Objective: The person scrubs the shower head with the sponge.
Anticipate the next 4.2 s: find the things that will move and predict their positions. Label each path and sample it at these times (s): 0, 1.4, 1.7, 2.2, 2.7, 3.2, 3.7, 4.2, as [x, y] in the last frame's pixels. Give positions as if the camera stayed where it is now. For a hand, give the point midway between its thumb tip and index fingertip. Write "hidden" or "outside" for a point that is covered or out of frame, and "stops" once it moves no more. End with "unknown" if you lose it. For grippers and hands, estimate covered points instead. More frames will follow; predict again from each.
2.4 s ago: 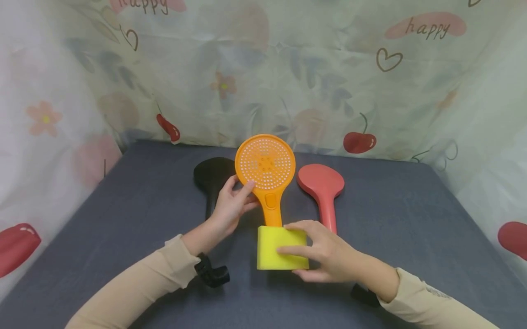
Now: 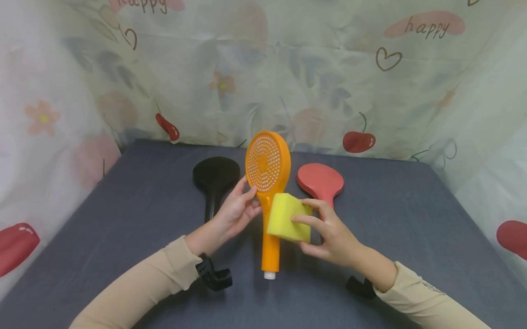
orange shower head: [270, 186] [265, 182] [266, 181] [258, 184] [264, 187] [271, 186] stops
yellow sponge: [290, 218] [280, 244] [281, 225] [282, 221] [281, 226] [284, 224] [281, 245] [285, 213]
left hand: [256, 177] [267, 180] [268, 181] [275, 185] [270, 182] [266, 184] [259, 175] [261, 178]
right hand: [294, 228] [283, 252] [285, 235] [285, 231] [284, 235] [287, 235] [284, 252] [286, 225]

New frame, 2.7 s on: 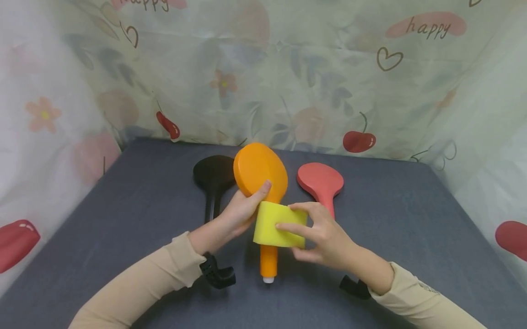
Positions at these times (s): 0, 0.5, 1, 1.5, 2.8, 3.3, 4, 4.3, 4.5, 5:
orange shower head: [264, 186] [271, 185] [267, 183] [269, 182] [260, 177] [264, 179] [261, 173] [263, 173] [259, 167] [250, 161]
yellow sponge: [281, 225] [284, 223] [281, 243] [285, 212] [283, 224] [286, 208] [285, 214] [290, 212] [292, 216] [295, 225]
left hand: [270, 181] [266, 183] [260, 174] [261, 176] [248, 169] [251, 170] [248, 167] [250, 167] [246, 162] [236, 156]
right hand: [284, 234] [286, 234] [284, 251] [286, 223] [285, 230] [289, 210] [288, 210] [290, 203] [292, 206] [297, 206]

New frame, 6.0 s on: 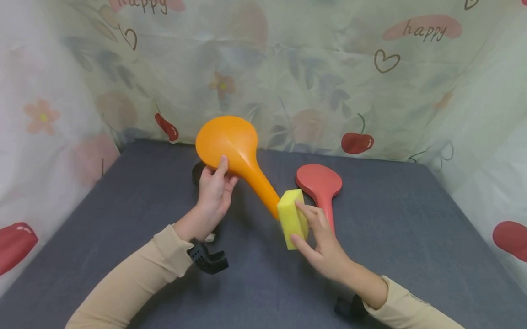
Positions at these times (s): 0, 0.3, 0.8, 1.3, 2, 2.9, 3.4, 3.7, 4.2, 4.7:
orange shower head: [240, 162] [238, 161] [238, 159] [240, 155] [254, 175] [269, 189] stops
yellow sponge: [292, 218] [285, 224] [298, 208] [293, 220] [319, 197] [347, 182] [351, 181] [353, 179] [358, 178] [362, 178]
left hand: [225, 155] [222, 154] [222, 153] [226, 151] [240, 166] [262, 176] [261, 178] [258, 178] [258, 180] [261, 171]
right hand: [292, 217] [283, 233] [301, 200] [295, 209] [327, 184] [356, 170] [360, 168] [362, 169] [366, 168] [372, 168]

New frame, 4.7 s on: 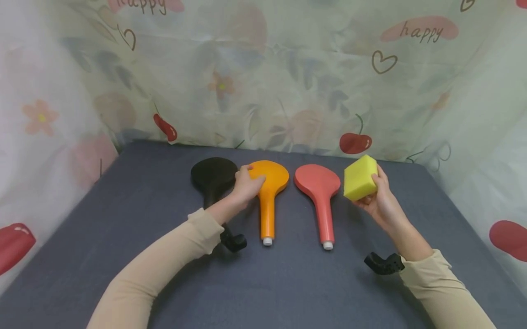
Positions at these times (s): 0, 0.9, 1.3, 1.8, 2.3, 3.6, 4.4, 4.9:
pink-red shower head: [320, 194] [320, 194] [320, 193] [319, 197] [310, 189] [276, 194] stops
yellow sponge: [361, 178] [371, 177] [369, 179] [368, 178] [364, 174] [290, 195] [291, 188] [308, 168]
left hand: [259, 171] [315, 203] [322, 208] [319, 211] [307, 209] [275, 219] stops
right hand: [370, 167] [374, 170] [374, 172] [371, 172] [371, 167] [287, 204] [292, 199] [303, 179]

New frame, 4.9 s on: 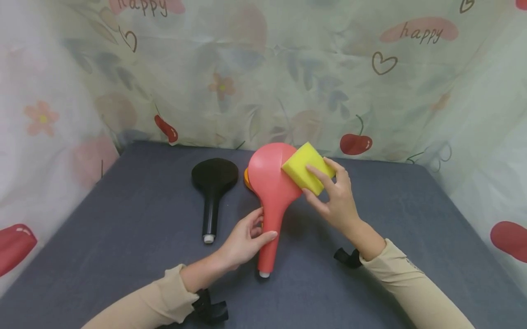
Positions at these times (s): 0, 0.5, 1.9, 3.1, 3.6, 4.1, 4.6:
yellow sponge: [308, 169] [314, 157] [284, 158] [305, 178] [293, 189] [314, 158] [309, 163]
right hand: [304, 180] [309, 168] [282, 171] [305, 190] [298, 199] [315, 168] [311, 170]

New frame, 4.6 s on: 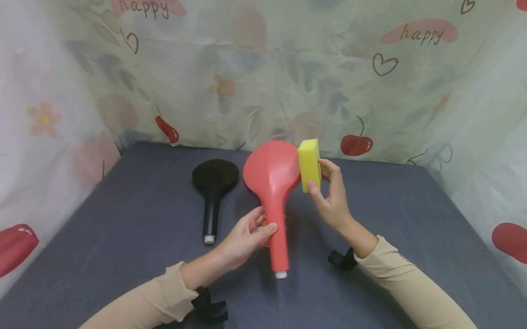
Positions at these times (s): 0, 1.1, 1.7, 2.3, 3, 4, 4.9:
pink-red shower head: [274, 190] [284, 193] [287, 194] [290, 197] [290, 200] [292, 188] [279, 193]
yellow sponge: [310, 164] [314, 144] [310, 141] [302, 143] [284, 157] [269, 191] [301, 170]
left hand: [279, 214] [279, 221] [277, 222] [277, 223] [279, 225] [277, 225] [277, 218]
right hand: [311, 171] [321, 143] [315, 138] [303, 140] [283, 163] [269, 205] [300, 183]

